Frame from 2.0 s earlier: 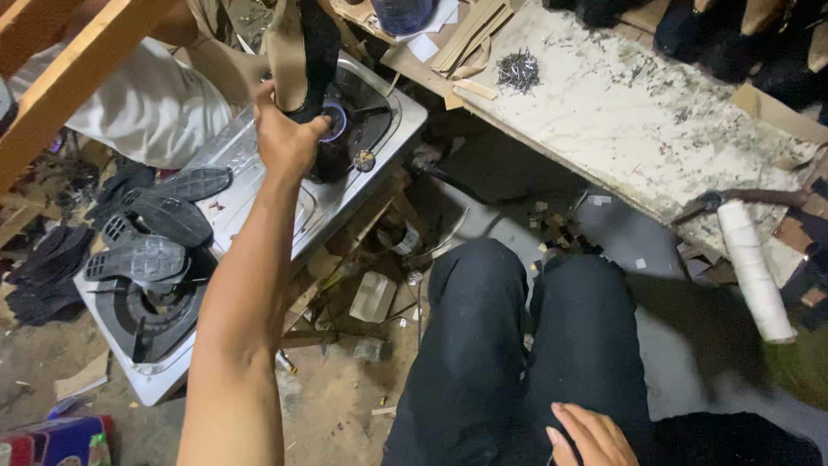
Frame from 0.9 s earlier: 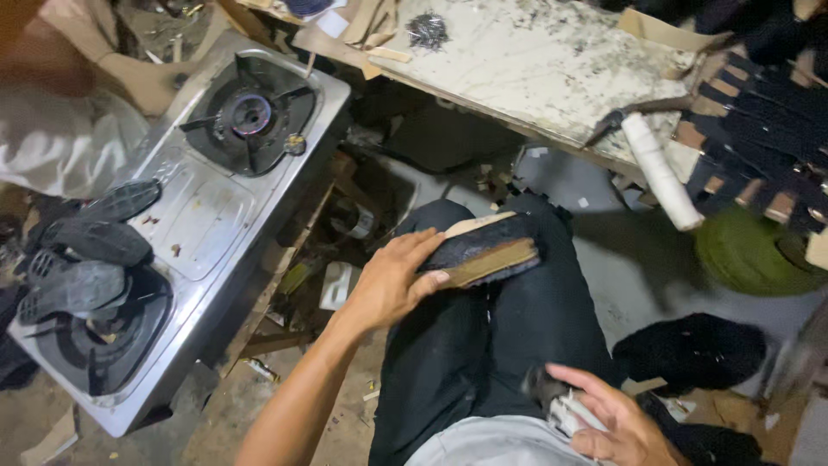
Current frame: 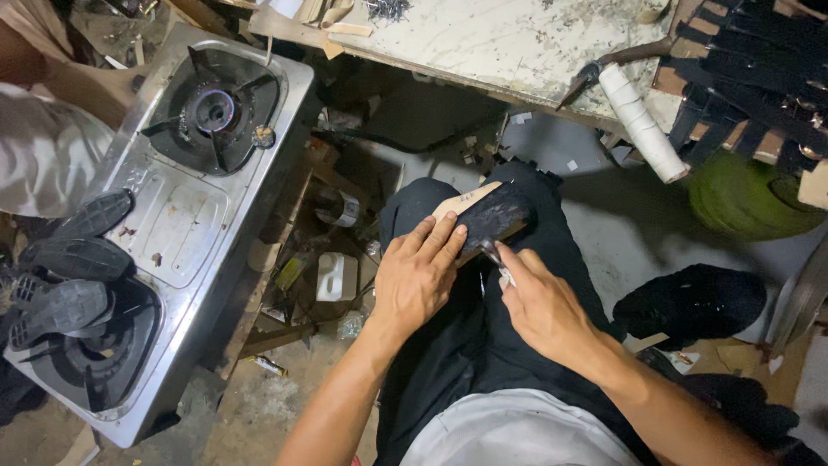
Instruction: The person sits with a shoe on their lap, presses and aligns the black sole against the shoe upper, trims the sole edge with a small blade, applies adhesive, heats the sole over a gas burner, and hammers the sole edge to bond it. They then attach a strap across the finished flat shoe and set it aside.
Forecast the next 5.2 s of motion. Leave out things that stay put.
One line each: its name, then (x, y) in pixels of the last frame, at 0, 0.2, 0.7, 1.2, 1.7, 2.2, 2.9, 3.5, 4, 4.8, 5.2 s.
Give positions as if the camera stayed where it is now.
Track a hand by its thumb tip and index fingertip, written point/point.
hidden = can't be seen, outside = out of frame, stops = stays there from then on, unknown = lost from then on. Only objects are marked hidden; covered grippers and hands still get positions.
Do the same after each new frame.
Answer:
pincers with white-wrapped handles: (503, 267) (504, 269) (548, 279) (509, 255) (468, 294) (473, 286) (495, 271) (497, 256) (517, 254) (472, 261) (479, 266)
left hand: (449, 271)/(461, 228) (453, 267)/(464, 225) (443, 263)/(466, 237) (446, 263)/(456, 218) (436, 281)/(433, 236) (439, 272)/(450, 233) (462, 247)/(466, 214) (448, 252)/(461, 206) (442, 274)/(446, 216) (432, 268)/(437, 209) (429, 264)/(438, 202)
right hand: (508, 287)/(500, 248) (513, 290)/(509, 256) (525, 275)/(528, 255) (503, 267)/(510, 267) (471, 303)/(457, 290) (482, 301)/(475, 269) (501, 285)/(494, 268) (498, 268)/(504, 258) (513, 264)/(515, 255) (477, 270)/(485, 260) (478, 276)/(485, 270)

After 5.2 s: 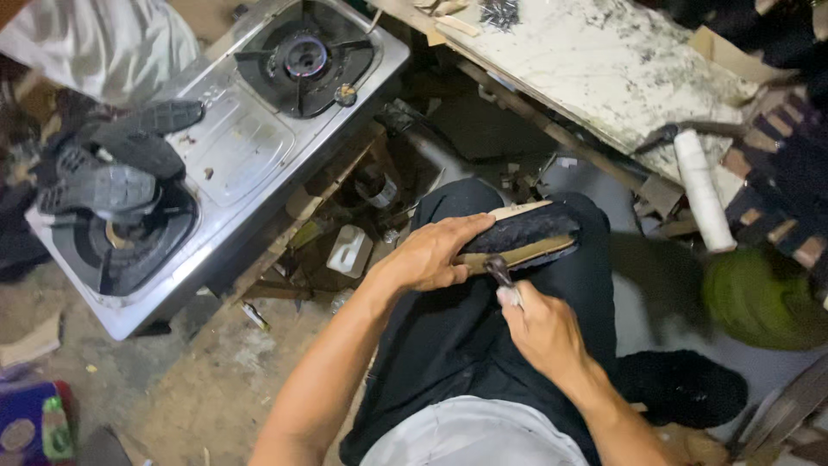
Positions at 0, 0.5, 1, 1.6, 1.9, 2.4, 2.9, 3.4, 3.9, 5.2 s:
black shoe on a wooden last: (512, 238) (556, 227) (514, 255) (542, 290) (516, 268) (518, 275) (516, 256) (537, 266) (531, 265) (546, 261)
pincers with white-wrapped handles: (508, 289) (539, 342) (508, 328) (546, 356) (549, 317) (581, 165) (585, 209) (519, 330) (518, 322) (551, 316)
left hand: (462, 272)/(489, 218) (581, 216)/(599, 160) (469, 258)/(459, 227) (514, 317)/(515, 291) (468, 266)/(461, 238) (461, 298)/(473, 263) (471, 282)/(480, 249) (483, 310)/(501, 278) (473, 305)/(492, 271) (500, 288)/(523, 254)
right hand: (505, 297)/(513, 294) (519, 349)/(518, 334) (503, 343)/(488, 332) (535, 367)/(528, 366) (540, 321)/(542, 301) (582, 185)/(592, 188) (582, 215)/(573, 215) (519, 343)/(509, 322) (519, 329)/(517, 299) (546, 318)/(554, 284)

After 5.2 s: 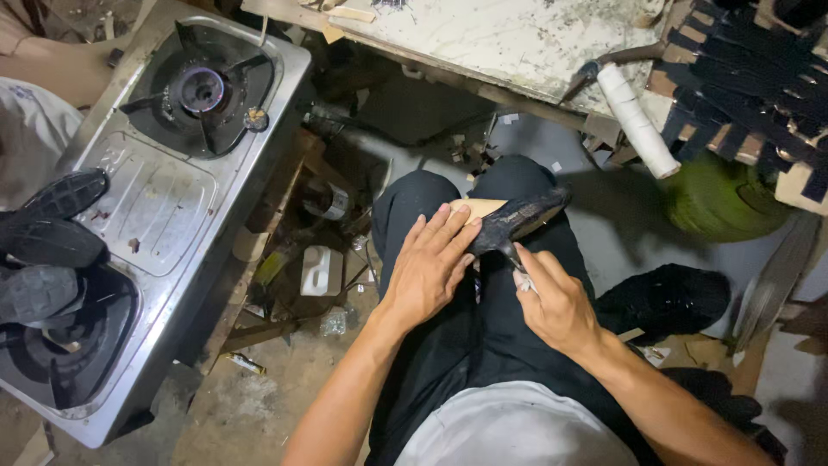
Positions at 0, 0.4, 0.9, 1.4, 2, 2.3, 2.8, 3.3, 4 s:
black shoe on a wooden last: (502, 221) (513, 223) (516, 224) (520, 228) (517, 232) (516, 233) (517, 233) (515, 227) (495, 220)
pincers with white-wrapped handles: (520, 274) (519, 278) (521, 286) (498, 291) (505, 293) (519, 288) (534, 290) (566, 282) (524, 239)
left hand: (467, 261)/(478, 221) (489, 253)/(496, 214) (486, 260)/(495, 216) (483, 258)/(491, 216) (484, 267)/(494, 225) (483, 263)/(491, 221) (487, 268)/(498, 227) (494, 244)/(500, 199) (446, 256)/(444, 216)
right hand: (517, 278)/(515, 242) (525, 296)/(528, 258) (528, 288)/(514, 283) (502, 301)/(487, 290) (511, 305)/(491, 293) (520, 299)/(511, 280) (536, 300)/(531, 279) (553, 279)/(555, 261) (521, 245)/(535, 251)

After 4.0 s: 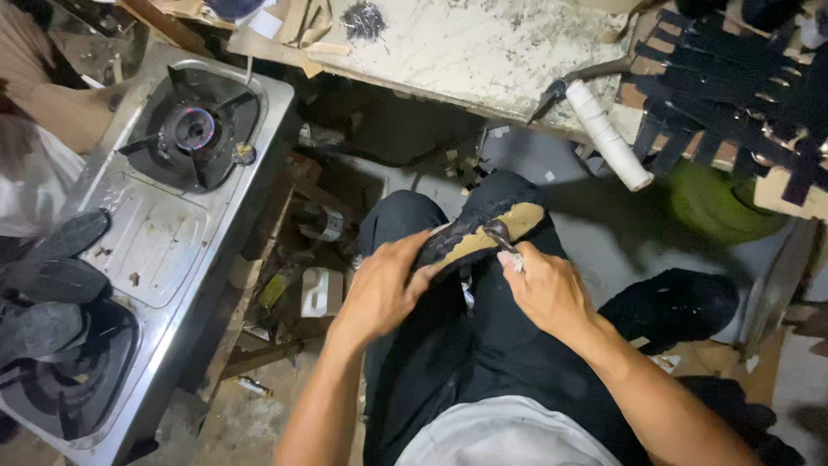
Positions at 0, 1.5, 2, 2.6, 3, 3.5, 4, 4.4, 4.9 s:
black shoe on a wooden last: (476, 236) (463, 252) (456, 326) (526, 372) (559, 382) (359, 239) (138, 115) (164, 114) (464, 313)
pincers with white-wrapped handles: (510, 252) (557, 273) (506, 146) (532, 185) (572, 228) (557, 218) (551, 216) (550, 219) (501, 253)
left hand: (429, 273)/(427, 234) (399, 287)/(407, 258) (441, 317)/(436, 253) (504, 402)/(530, 326) (520, 414)/(545, 365) (347, 307)/(361, 238) (185, 169)/(93, 115) (209, 174)/(112, 112) (470, 312)/(432, 235)
right hand: (507, 259)/(522, 263) (563, 287)/(547, 254) (516, 155)/(520, 153) (525, 184)/(519, 188) (564, 232)/(559, 221) (548, 222)/(545, 213) (541, 223)/(541, 211) (541, 224)/(538, 217) (476, 275)/(484, 251)

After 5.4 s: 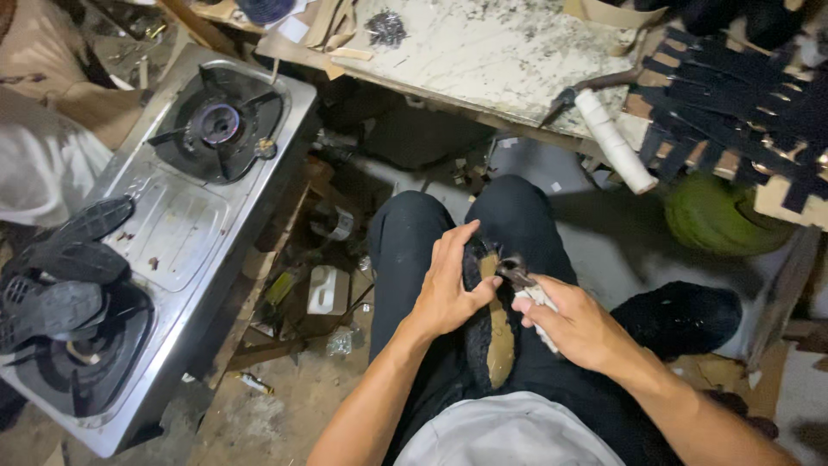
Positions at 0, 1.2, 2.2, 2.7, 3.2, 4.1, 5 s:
black shoe on a wooden last: (489, 315) (500, 330) (497, 333) (495, 334) (491, 329) (482, 319) (442, 260)
pincers with white-wrapped handles: (532, 298) (537, 294) (527, 309) (518, 316) (513, 321) (543, 333) (483, 285)
left hand: (493, 285)/(473, 225) (507, 282)/(502, 230) (491, 288)/(499, 254) (489, 289)/(500, 252) (472, 288)/(482, 259) (446, 244)/(465, 247) (436, 281)/(428, 251)
right hand: (525, 306)/(520, 297) (550, 317)/(533, 267) (528, 326)/(522, 283) (520, 338)/(523, 291) (519, 336)/(510, 301) (515, 316)/(524, 306) (485, 301)/(472, 282)

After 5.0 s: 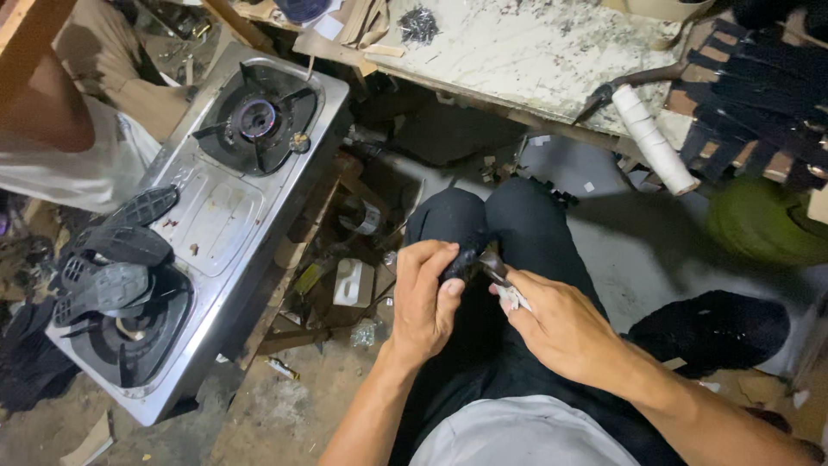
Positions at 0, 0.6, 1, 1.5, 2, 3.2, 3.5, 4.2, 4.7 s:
black shoe on a wooden last: (466, 259) (465, 258) (478, 265) (477, 271) (474, 270) (501, 245) (495, 240) stops
pincers with white-wrapped handles: (506, 286) (464, 294) (484, 307) (485, 324) (480, 331) (525, 340) stops
hammer with white-wrapped handle: (648, 131) (648, 131) (648, 131) (648, 131) (648, 131) (639, 121) (597, 162) (550, 329) (494, 353)
left hand: (458, 279)/(452, 249) (437, 263)/(435, 234) (446, 280)/(449, 253) (448, 290)/(453, 263) (442, 295)/(451, 272) (461, 285)/(455, 248) (458, 284)/(448, 241) (461, 280)/(436, 225) (459, 284)/(436, 230)
right hand: (508, 303)/(496, 282) (477, 299)/(463, 255) (488, 324)/(478, 270) (482, 338)/(478, 290) (476, 343)/(471, 296) (633, 151)/(649, 123) (597, 199)/(618, 160) (517, 318)/(518, 268) (487, 347)/(470, 308)

